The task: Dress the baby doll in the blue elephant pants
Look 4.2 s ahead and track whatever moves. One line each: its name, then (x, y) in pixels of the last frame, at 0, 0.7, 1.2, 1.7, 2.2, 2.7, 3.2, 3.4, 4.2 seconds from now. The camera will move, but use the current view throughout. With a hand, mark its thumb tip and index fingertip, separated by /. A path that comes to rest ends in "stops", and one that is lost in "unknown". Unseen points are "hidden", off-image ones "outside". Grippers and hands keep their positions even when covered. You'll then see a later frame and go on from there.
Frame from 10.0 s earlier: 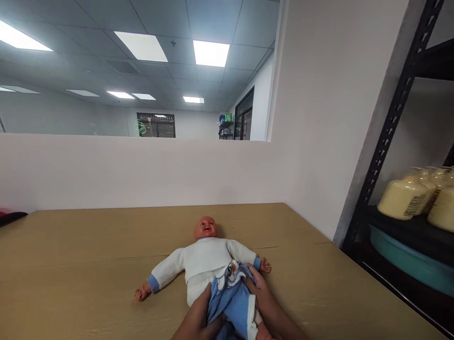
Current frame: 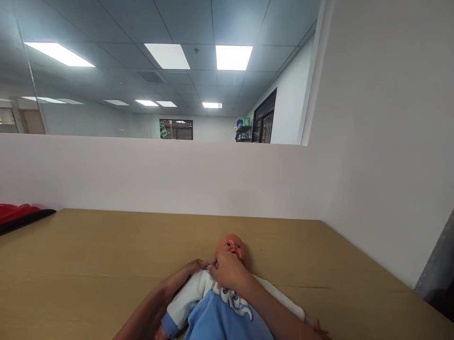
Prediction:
blue elephant pants: (228, 318) (230, 320) (235, 328) (234, 326) (242, 337) (237, 335) (236, 337) (236, 337) (233, 334)
left hand: (207, 265)/(208, 270) (190, 291)/(197, 270) (201, 301)/(197, 310) (203, 284)/(202, 293) (248, 294)/(251, 286) (266, 314)/(273, 308) (266, 297)/(264, 288) (265, 294)/(262, 288) (257, 283)/(259, 280)
right hand: (210, 268)/(212, 267) (222, 286)/(238, 292) (261, 315)/(256, 309) (267, 300)/(265, 302) outside/(308, 315) unknown

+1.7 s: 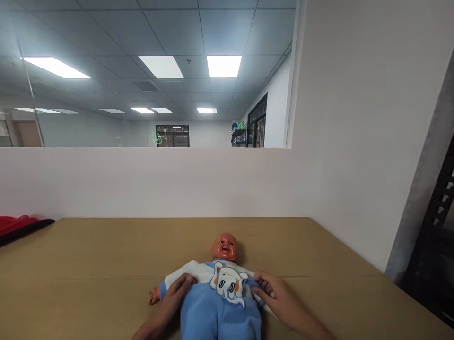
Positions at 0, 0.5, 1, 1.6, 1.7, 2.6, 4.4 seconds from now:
baby doll in white top: (223, 286) (224, 288) (222, 286) (221, 287) (221, 287) (221, 287) (233, 288)
blue elephant pants: (222, 311) (228, 318) (224, 316) (223, 318) (223, 319) (222, 319) (228, 317)
left hand: (195, 275)/(195, 285) (234, 282)/(237, 276) (249, 298)/(255, 293) (248, 283)/(247, 276) (248, 281)/(246, 277) (242, 273)/(245, 271) (230, 259)/(227, 259)
right hand: (252, 287)/(251, 291) (296, 323)/(289, 300) unknown

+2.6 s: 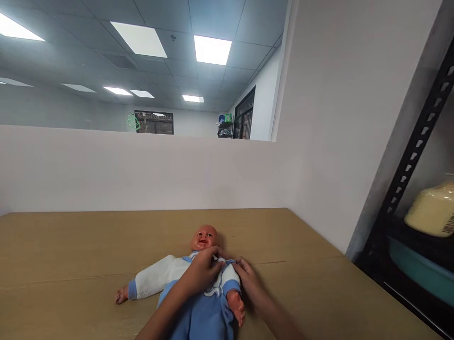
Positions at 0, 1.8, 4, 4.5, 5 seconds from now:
baby doll in white top: (202, 280) (214, 279) (212, 286) (211, 287) (211, 283)
blue elephant pants: (202, 311) (209, 308) (209, 314) (208, 316) (213, 320)
left hand: (224, 264)/(227, 262) (212, 251)/(210, 251) (196, 268)/(201, 275) (201, 255)/(197, 264) (231, 275)/(221, 256)
right hand: (232, 263)/(233, 268) (246, 272)/(241, 270) unknown

